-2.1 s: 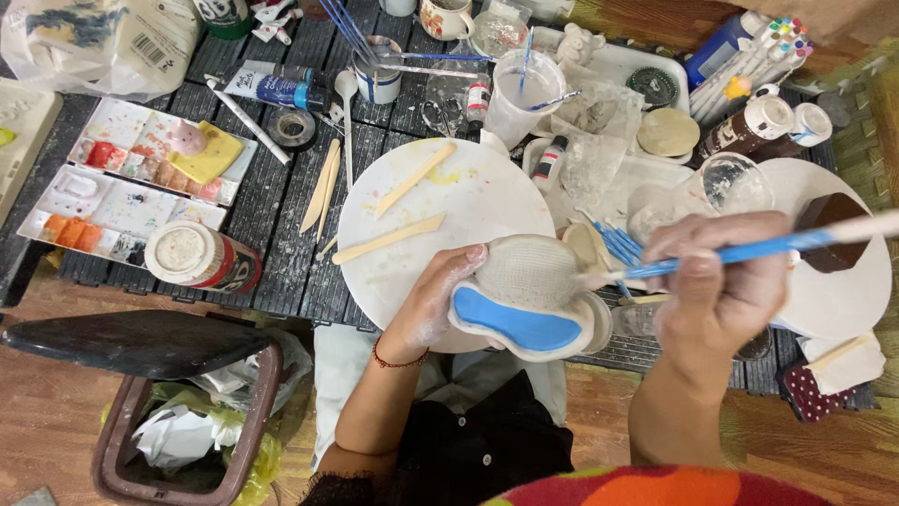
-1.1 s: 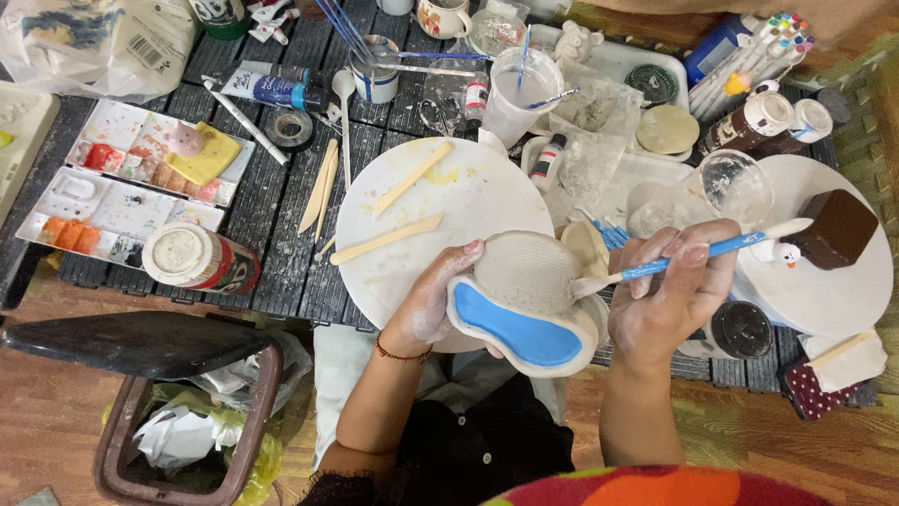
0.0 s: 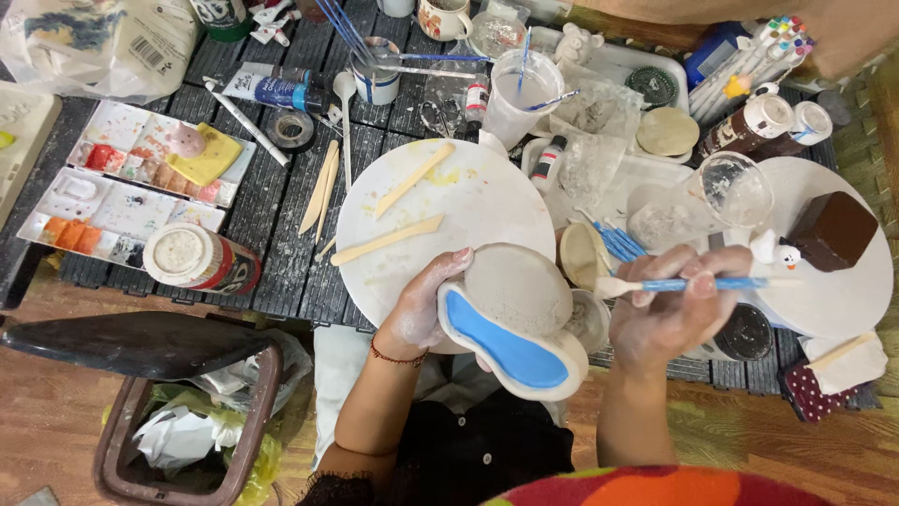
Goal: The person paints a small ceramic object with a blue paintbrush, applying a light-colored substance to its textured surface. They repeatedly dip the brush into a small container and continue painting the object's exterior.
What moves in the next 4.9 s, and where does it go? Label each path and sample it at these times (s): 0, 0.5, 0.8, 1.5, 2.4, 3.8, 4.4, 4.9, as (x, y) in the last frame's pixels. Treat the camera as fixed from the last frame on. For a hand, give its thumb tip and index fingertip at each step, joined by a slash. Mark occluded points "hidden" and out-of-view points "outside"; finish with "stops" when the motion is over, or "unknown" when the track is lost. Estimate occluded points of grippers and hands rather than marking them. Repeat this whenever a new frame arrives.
clay piece with blue inset and textured oval: (511, 318) (520, 276) (513, 265) (525, 302) (528, 306) (532, 313) (498, 296) (398, 283)
blue brush tool with white ends: (695, 285) (657, 376) (706, 333) (690, 282) (723, 281) (701, 302) (695, 352) (584, 304)
left hand: (459, 250)/(497, 261) (458, 238)/(505, 241) (457, 239)/(494, 228) (477, 248)/(524, 256) (479, 248)/(525, 265) (488, 262)/(527, 280) (461, 267)/(488, 233) (354, 258)/(368, 228)
right hand: (705, 274)/(697, 275) (650, 361)/(675, 358) (706, 316)/(697, 305) (701, 278)/(679, 277) (741, 255)/(720, 267) (698, 277)/(694, 283) (708, 349)/(674, 336) (569, 308)/(577, 280)

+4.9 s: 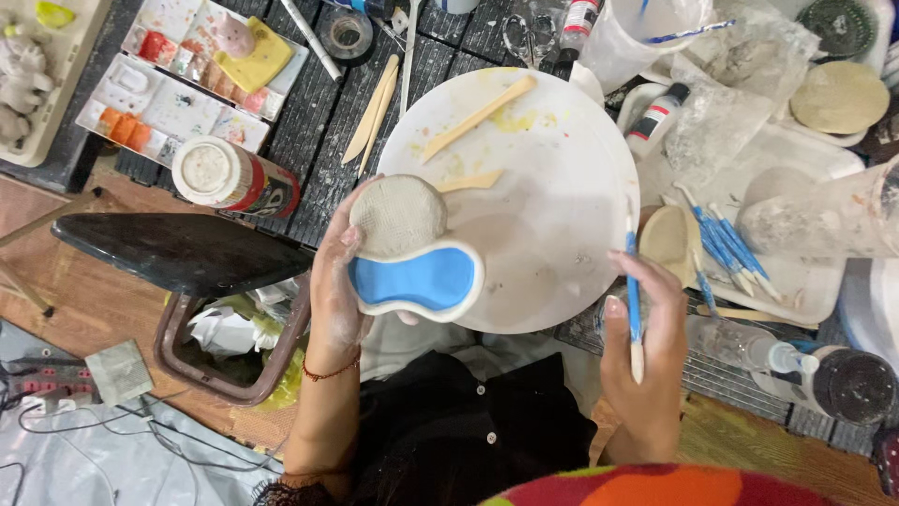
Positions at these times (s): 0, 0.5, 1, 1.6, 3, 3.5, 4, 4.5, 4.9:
clay piece with blue inset and textured oval: (409, 252) (417, 269) (407, 279) (401, 256) stops
blue brush tool with white ends: (634, 295) (599, 284) (651, 285) (657, 316) (638, 311) (621, 310) (616, 307) stops
small clear cup with gray residue: (640, 306) (640, 306) (640, 306) (640, 306) (575, 309) (555, 303) (554, 301) (562, 303) (553, 302)
left hand: (353, 225)/(374, 180) (380, 252)/(377, 207) (386, 251)/(373, 210) (405, 258)/(339, 204) (496, 309)/(491, 263) (518, 315)/(509, 264) (525, 341)/(523, 335) (529, 367)/(536, 349) (525, 350)/(515, 324)
right hand: (613, 299)/(630, 263) (569, 295)/(562, 283) (633, 309)/(622, 293) (644, 342)/(632, 326) (540, 334)/(606, 323) (512, 322)/(584, 312) (513, 324)/(581, 309) (527, 310)/(581, 312) (516, 317)/(578, 310)

